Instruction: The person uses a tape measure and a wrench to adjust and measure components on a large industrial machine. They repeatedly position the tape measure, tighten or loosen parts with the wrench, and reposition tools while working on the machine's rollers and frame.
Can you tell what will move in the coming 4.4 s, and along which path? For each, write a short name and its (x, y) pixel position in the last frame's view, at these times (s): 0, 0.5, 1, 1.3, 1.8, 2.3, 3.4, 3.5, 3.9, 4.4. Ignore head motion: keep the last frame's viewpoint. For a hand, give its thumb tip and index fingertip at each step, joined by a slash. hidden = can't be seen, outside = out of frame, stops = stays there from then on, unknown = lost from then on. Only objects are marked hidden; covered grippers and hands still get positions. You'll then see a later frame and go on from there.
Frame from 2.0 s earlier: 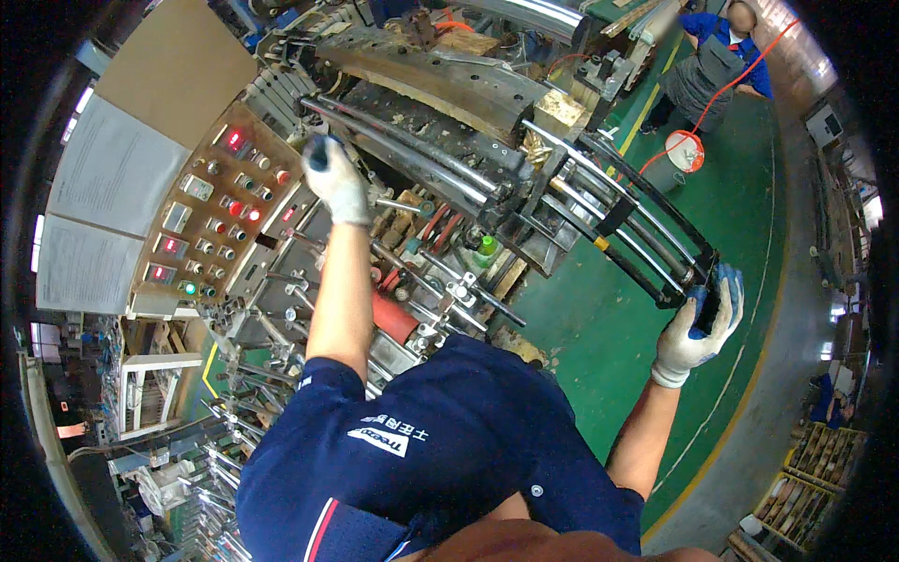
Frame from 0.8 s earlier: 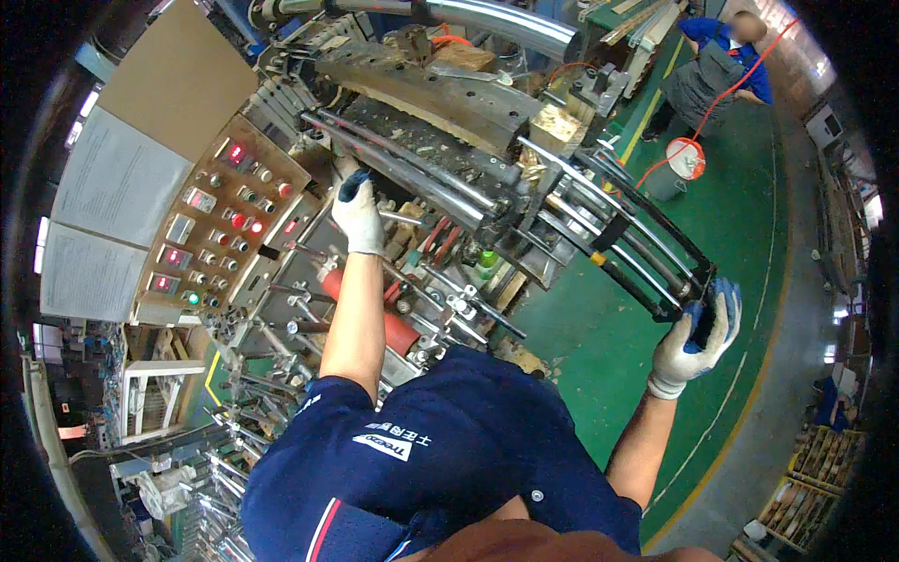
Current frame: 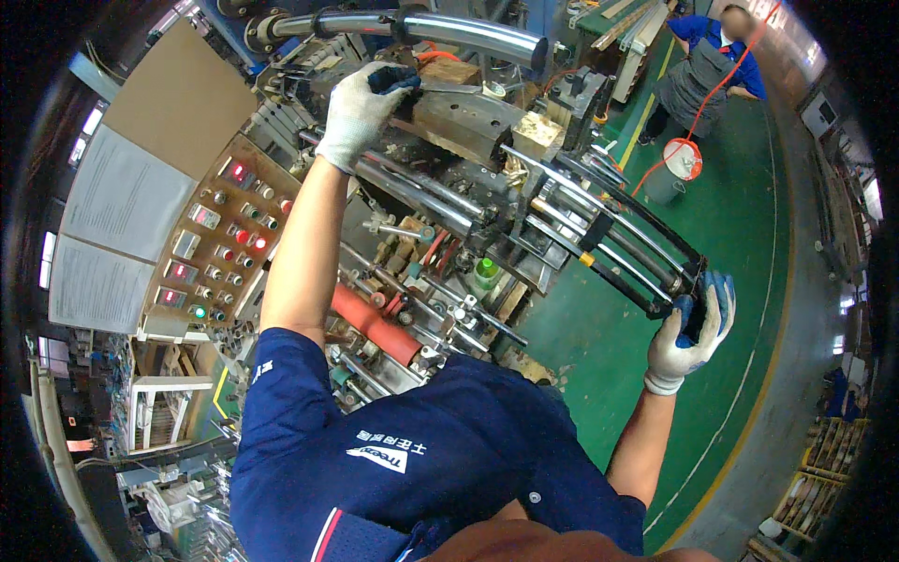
left hand: (410, 87)/(403, 71) (420, 92)/(413, 78) (397, 214)/(388, 206) (436, 203)/(424, 192) (351, 200)/(347, 193) (340, 84)/(346, 61) (355, 76)/(356, 65) (341, 71)/(338, 61) (447, 217)/(430, 198) (444, 205)/(445, 194)

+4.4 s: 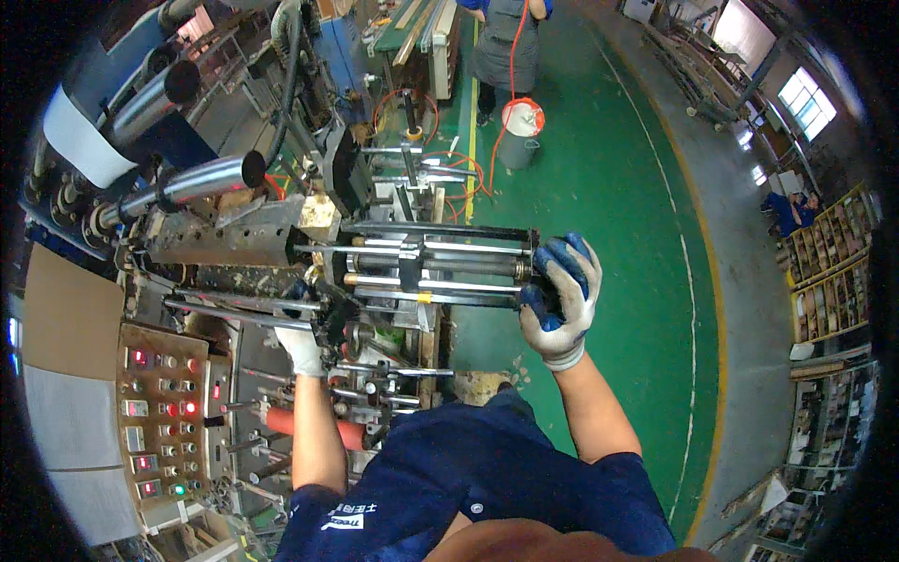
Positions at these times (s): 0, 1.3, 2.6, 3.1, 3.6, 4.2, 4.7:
left hand: (304, 305)/(301, 294) (230, 231)/(224, 218) (319, 340)/(256, 318) (321, 383)/(263, 376) (313, 350)/(261, 329) (354, 289)/(322, 263) (354, 275)/(342, 248)
right hand: (524, 295)/(542, 258) (515, 300)/(526, 267) (530, 331)/(543, 315) (548, 330)/(556, 304) (535, 342)/(545, 310) (572, 280)/(585, 238) (577, 282)/(587, 233)

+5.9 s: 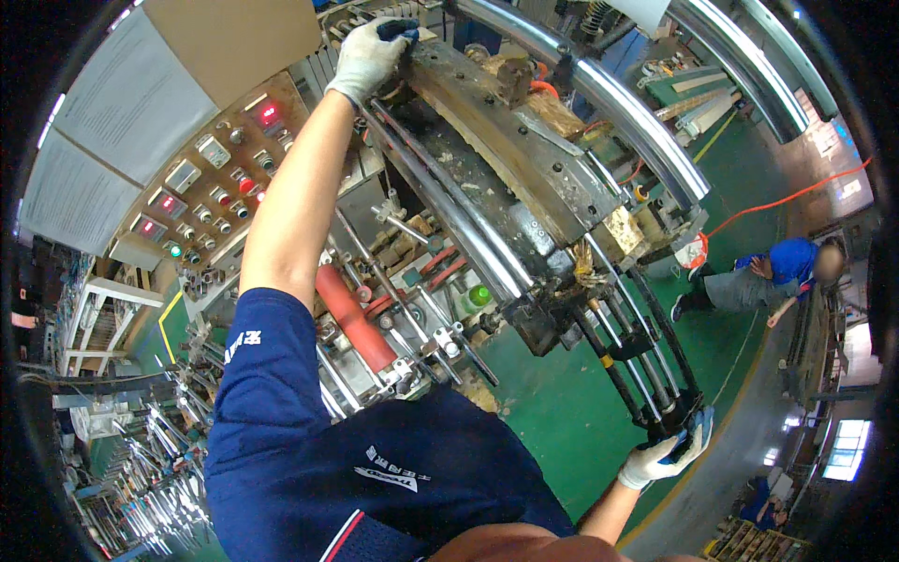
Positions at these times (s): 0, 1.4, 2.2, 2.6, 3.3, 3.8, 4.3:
left hand: (413, 37)/(415, 24) (387, 110)/(376, 96) (606, 444)/(632, 383) (660, 387)/(654, 335) (625, 361)/(649, 353) (678, 367)/(668, 342) (667, 375)/(672, 338)
right hand: (680, 437)/(700, 418) (678, 428)/(705, 413) (566, 433)/(579, 418) (570, 409)/(578, 396) (551, 370)/(557, 353) (550, 361)/(555, 346) (553, 372)/(560, 355)

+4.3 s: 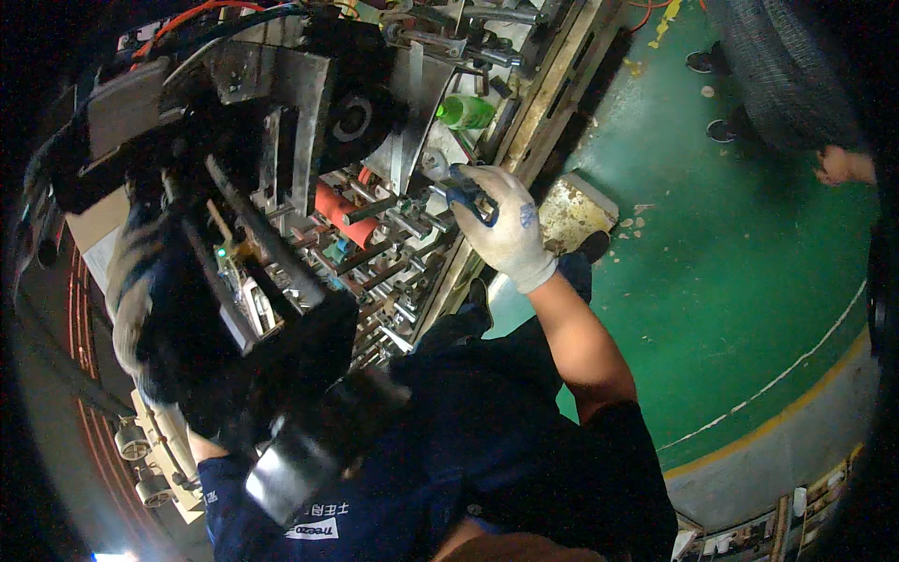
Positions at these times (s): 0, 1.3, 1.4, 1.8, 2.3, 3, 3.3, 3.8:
round black cap: hidden (304, 128) (304, 128) (307, 159) (312, 193) (281, 168) (288, 123) hidden
left hand: (200, 318)/(162, 247) (348, 194)/(323, 171) (341, 164)/(311, 147) (325, 108)/(297, 107) (327, 194)/(304, 187) (280, 154)/(286, 154) (296, 115)/(290, 123) (279, 99)/(274, 111)
right hand: (461, 205)/(462, 174) (314, 530)/outside outside unknown

